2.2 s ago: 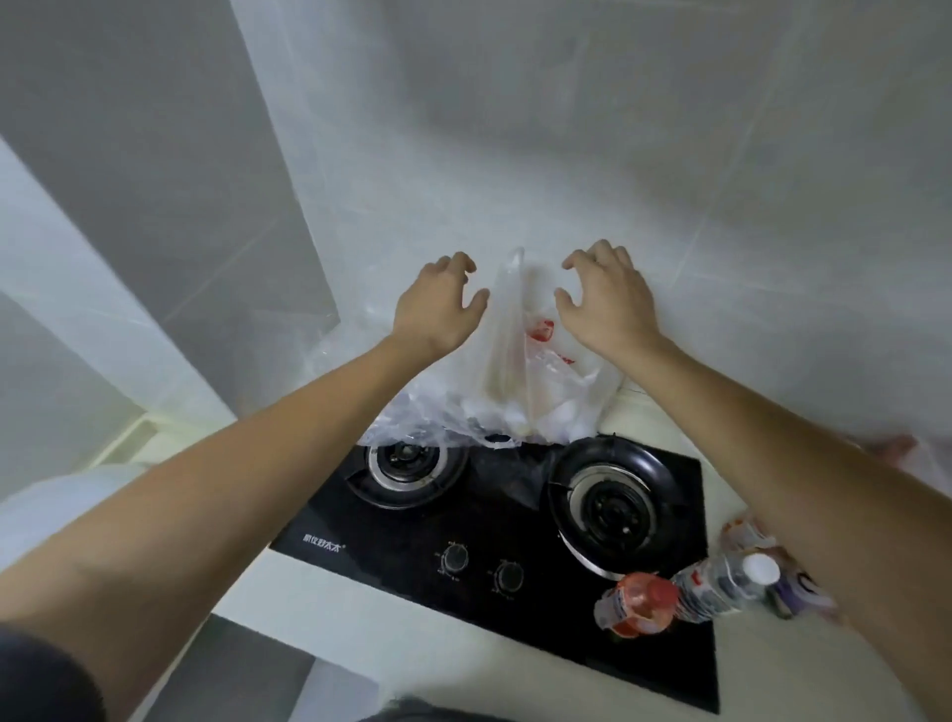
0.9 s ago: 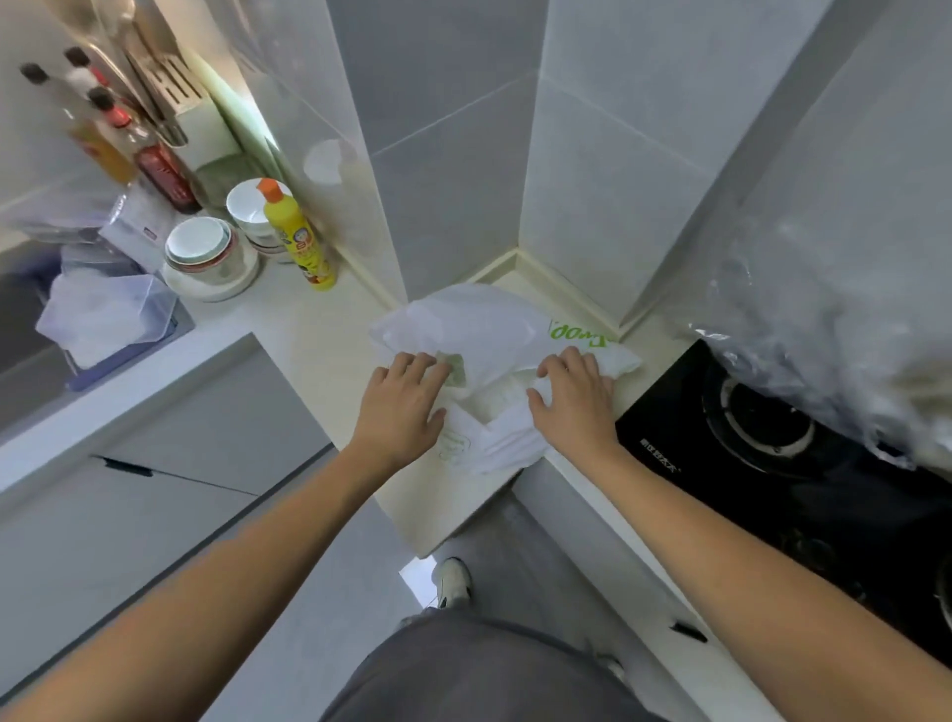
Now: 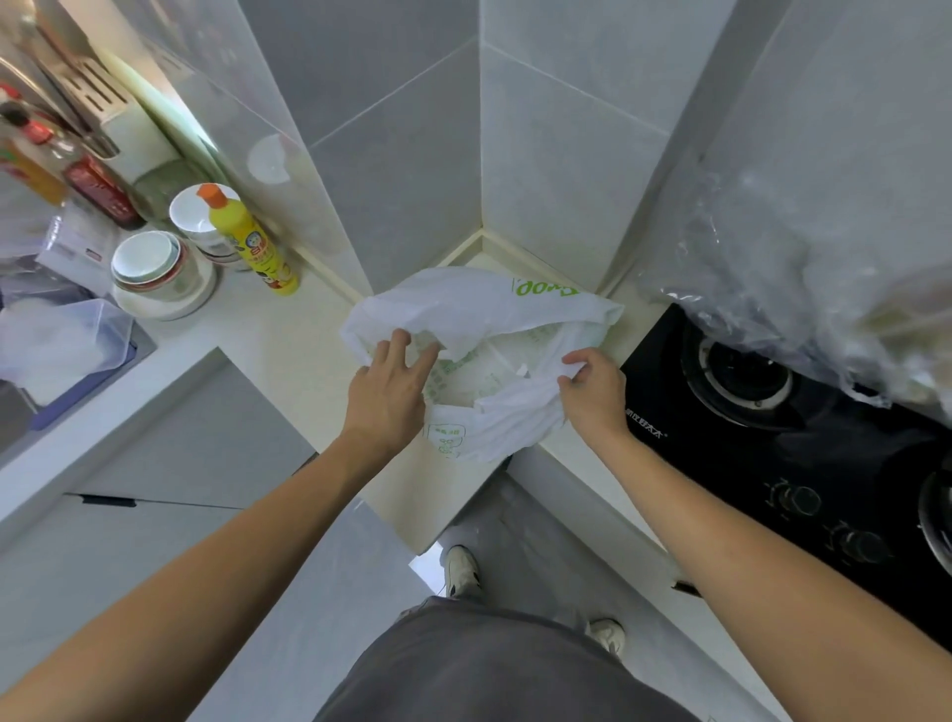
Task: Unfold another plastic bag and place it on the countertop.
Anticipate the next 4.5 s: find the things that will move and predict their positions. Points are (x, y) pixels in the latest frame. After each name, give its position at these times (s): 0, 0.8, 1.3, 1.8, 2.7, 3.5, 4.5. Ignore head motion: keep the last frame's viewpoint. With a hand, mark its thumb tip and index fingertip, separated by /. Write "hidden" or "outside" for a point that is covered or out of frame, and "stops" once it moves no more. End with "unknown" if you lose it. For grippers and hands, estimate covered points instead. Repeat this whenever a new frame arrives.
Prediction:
white plastic bag with green print: (483, 362) (519, 378) (516, 386) (548, 393) (775, 596) outside outside
left hand: (402, 402)/(427, 350) (434, 382)/(440, 347) (470, 395)/(477, 351) (464, 386)/(481, 346) (627, 524)/(650, 472) outside outside
right hand: (567, 383)/(565, 366) (599, 385)/(588, 358) (580, 407)/(558, 360) (607, 412)/(602, 370) (799, 567)/(787, 515) outside outside

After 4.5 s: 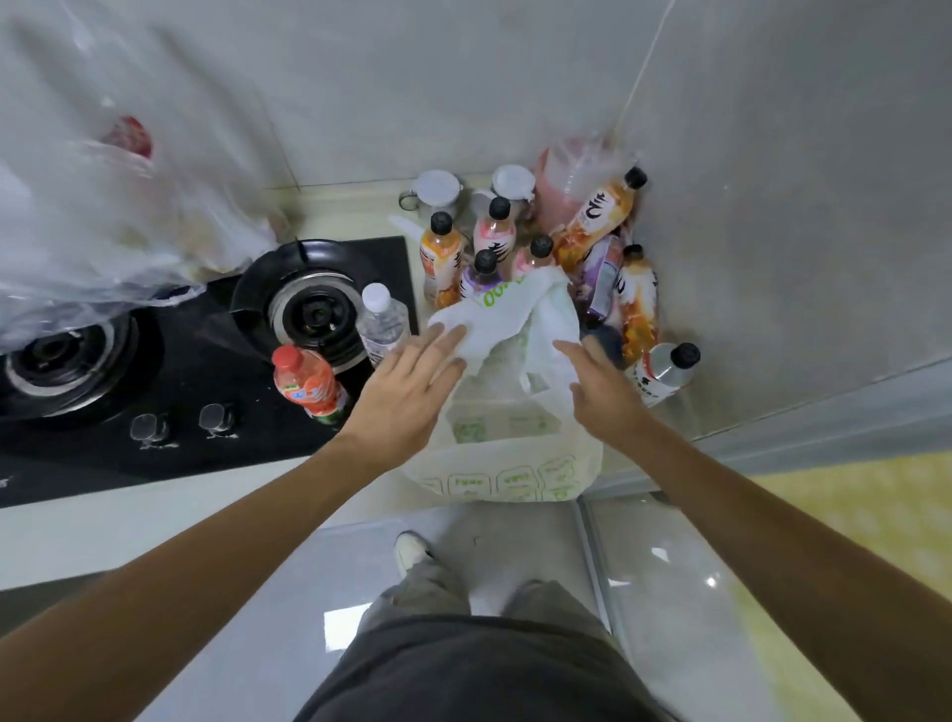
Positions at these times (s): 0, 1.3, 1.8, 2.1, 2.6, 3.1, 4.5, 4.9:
white plastic bag with green print: (503, 395) (488, 434) (493, 425) (490, 415) (492, 420) (492, 427) stops
left hand: (424, 401)/(451, 366) (425, 425)/(446, 376) (423, 454)/(424, 399) (404, 426)/(419, 397) (474, 461)/(473, 417) (458, 481)/(429, 446) (432, 446)/(413, 422) (433, 480)/(410, 407)
right hand: (579, 388)/(560, 344) (548, 447)/(531, 369) (581, 443)/(558, 378) (583, 406)/(557, 369) (551, 452)/(526, 394) (558, 457)/(527, 361) (539, 426)/(530, 391) (556, 457)/(524, 365)

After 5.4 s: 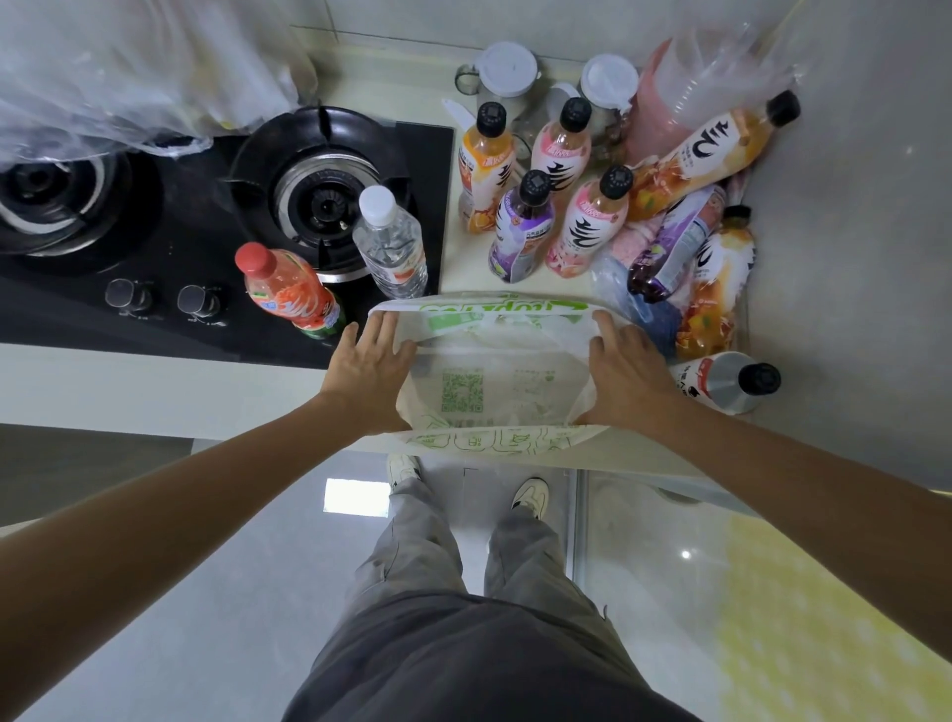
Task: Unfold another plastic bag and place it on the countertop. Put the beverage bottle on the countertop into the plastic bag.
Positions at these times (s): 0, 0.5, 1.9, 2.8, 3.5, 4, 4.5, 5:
clear water bottle with white cap: (390, 244) (390, 244) (472, 337) (493, 280) (492, 261) stops
purple drink bottle: (522, 228) (522, 228) (549, 306) (538, 279) (551, 261) stops
orange drink bottle with black cap: (485, 168) (485, 168) (485, 168) (485, 168) (491, 174) (468, 173) (433, 277) (497, 357)
pink drink bottle: (589, 223) (589, 223) (589, 223) (589, 223) (594, 215) (611, 224) (633, 304) (560, 355)
left hand: (418, 428)/(403, 346) (429, 404)/(429, 342) (498, 286)/(458, 275) (514, 240)/(493, 215) (519, 119)/(496, 84) (484, 120)/(465, 102) (440, 206)/(413, 203) (512, 316)/(481, 312)
right hand: (566, 432)/(600, 352) (555, 398)/(565, 324) (560, 268)/(595, 264) (538, 247)/(562, 227) (595, 174)/(621, 170) (611, 192)/(641, 191) (635, 248)/(666, 253) (548, 325)/(574, 314)

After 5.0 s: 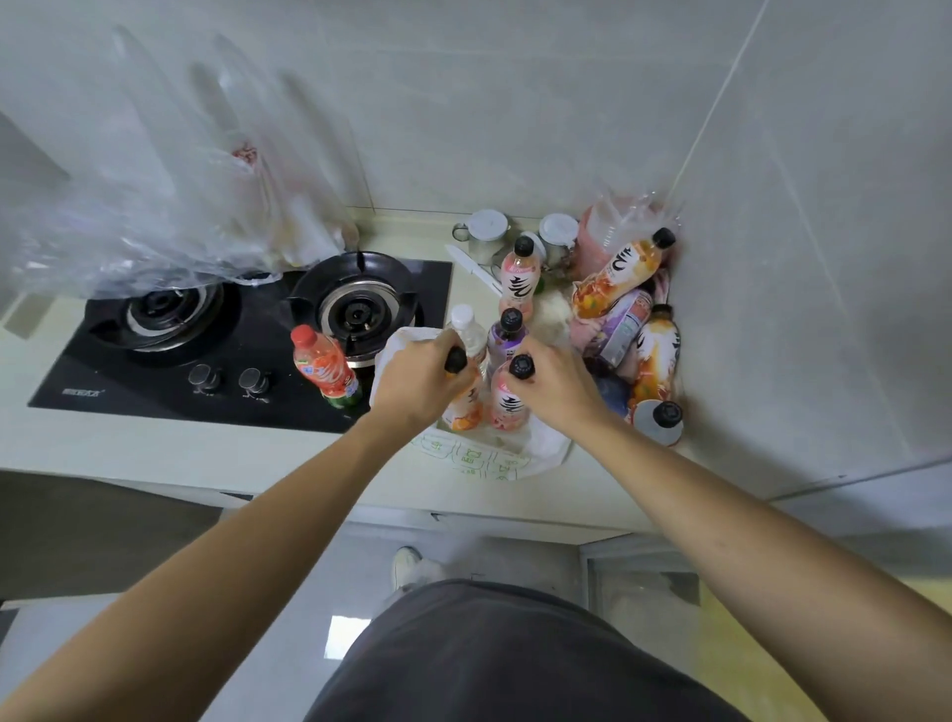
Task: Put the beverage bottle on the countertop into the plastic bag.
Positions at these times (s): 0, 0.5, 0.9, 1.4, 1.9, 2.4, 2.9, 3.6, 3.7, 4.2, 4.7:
orange drink bottle with black cap: (622, 271) (622, 271) (622, 271) (622, 271) (622, 271) (622, 271) (622, 271) (622, 271) (622, 271) (607, 293) (598, 270)
left hand: (472, 365)/(452, 363) (482, 373)/(463, 369) (498, 412)/(491, 397) (541, 453)/(533, 439) (543, 454)/(548, 448) (570, 468)/(543, 444) (578, 450)/(565, 429) (619, 332)/(620, 319) (629, 321)/(628, 302) (666, 249)/(661, 235) (632, 224)/(615, 213)
right hand: (501, 374)/(520, 366) (502, 375)/(519, 358) (547, 415)/(554, 390) (552, 419)/(542, 394) (570, 422)/(540, 397) (585, 418)/(552, 370) (564, 396)/(563, 366) (640, 392)/(655, 397) (639, 402)/(657, 401) (642, 398)/(669, 391) (655, 386)/(679, 400)

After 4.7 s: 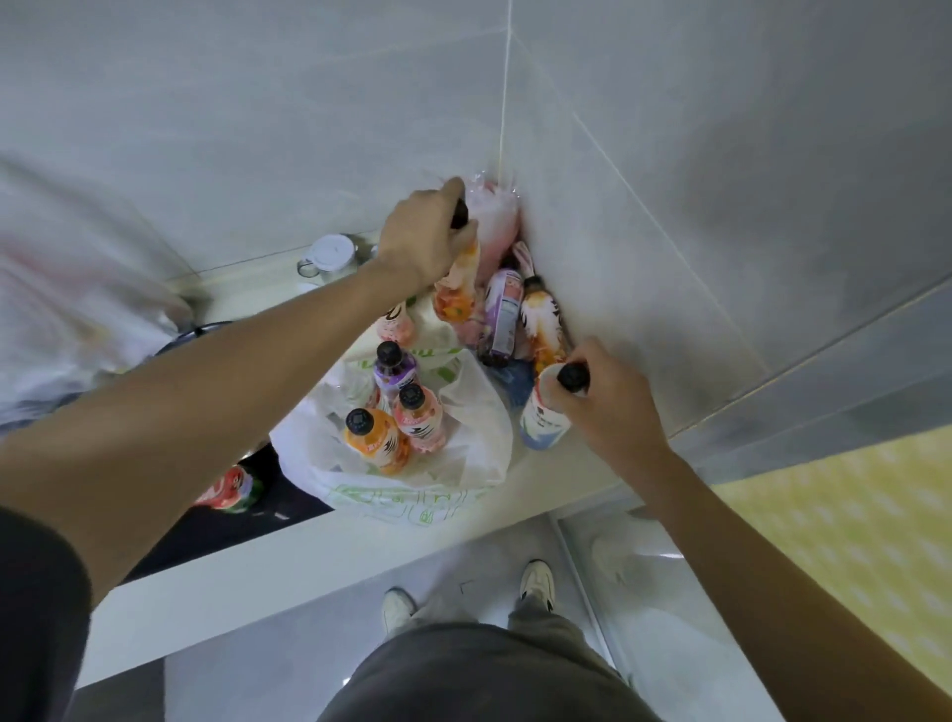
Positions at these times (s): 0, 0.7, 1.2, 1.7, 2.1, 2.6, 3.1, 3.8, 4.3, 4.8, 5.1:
white plastic bag with green print: (402, 454) (402, 454) (402, 454) (402, 467) (406, 481) (421, 468) (419, 467) stops
orange drink bottle with black cap: (457, 272) (444, 354) (444, 361) (445, 363) (440, 346) stops
white and blue drink bottle: (550, 408) (454, 455) (460, 434) (464, 429) (468, 429) (472, 425) (472, 416) (462, 415) stops
left hand: (469, 221)/(449, 214) (450, 319)/(437, 310) (446, 343)/(435, 332) (434, 346)/(428, 337) (478, 440)/(462, 395) (474, 419)/(464, 392) (480, 402)/(460, 386) (297, 414)/(301, 411) (318, 451)/(293, 450) (322, 435)/(322, 408) (314, 432)/(311, 423)
right hand: (548, 376)/(574, 380) (457, 416)/(487, 418) (452, 413)/(471, 402) (490, 393)/(491, 400) (467, 419)/(464, 387) (518, 379)/(521, 393) (511, 386)/(514, 375) (342, 370)/(332, 345) (325, 386)/(325, 377) (319, 403)/(320, 380) (320, 400)/(321, 377)

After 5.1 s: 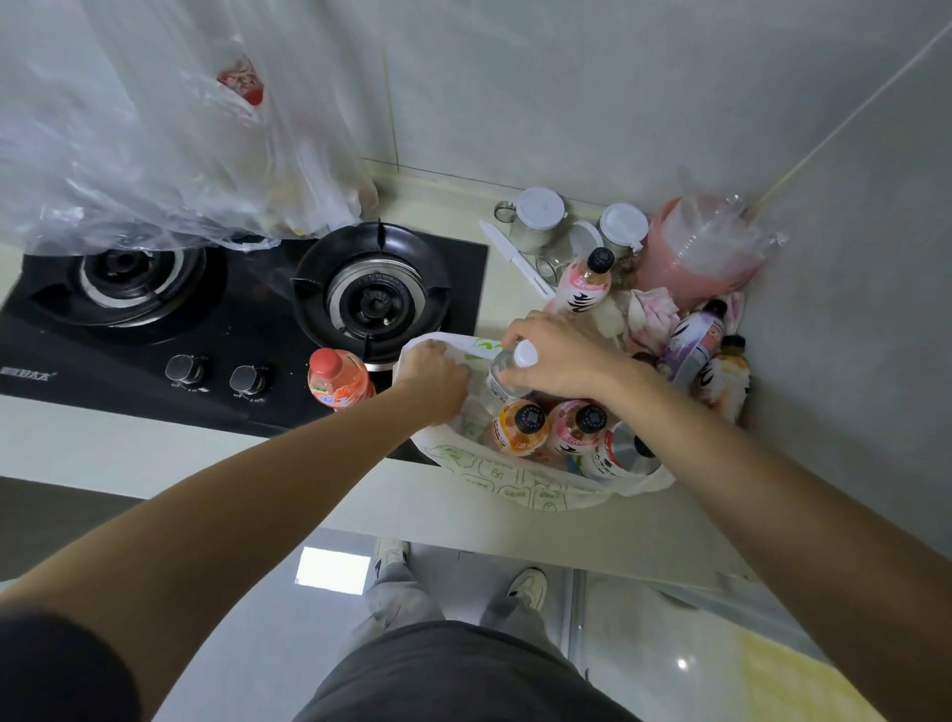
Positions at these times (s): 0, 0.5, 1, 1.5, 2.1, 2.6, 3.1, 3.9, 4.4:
white plastic bag with green print: (513, 454) (500, 447) (492, 446) (512, 462) (530, 485) (530, 484) (530, 485) (534, 485) (523, 476)
left hand: (454, 387)/(450, 374) (429, 416)/(434, 356) (475, 464)/(448, 478) (463, 493)/(466, 496) (472, 525)/(450, 505) (491, 532)/(503, 470) (505, 537)/(499, 446) (431, 474)/(442, 441) (422, 501)/(397, 472)
right hand: (499, 374)/(503, 348) (501, 374)/(503, 348) (533, 391)/(536, 364) (534, 495)/(528, 491) (596, 516)/(607, 522) (591, 512)/(592, 479) (585, 537)/(590, 481) (584, 519)/(584, 473) (585, 516)/(583, 471)

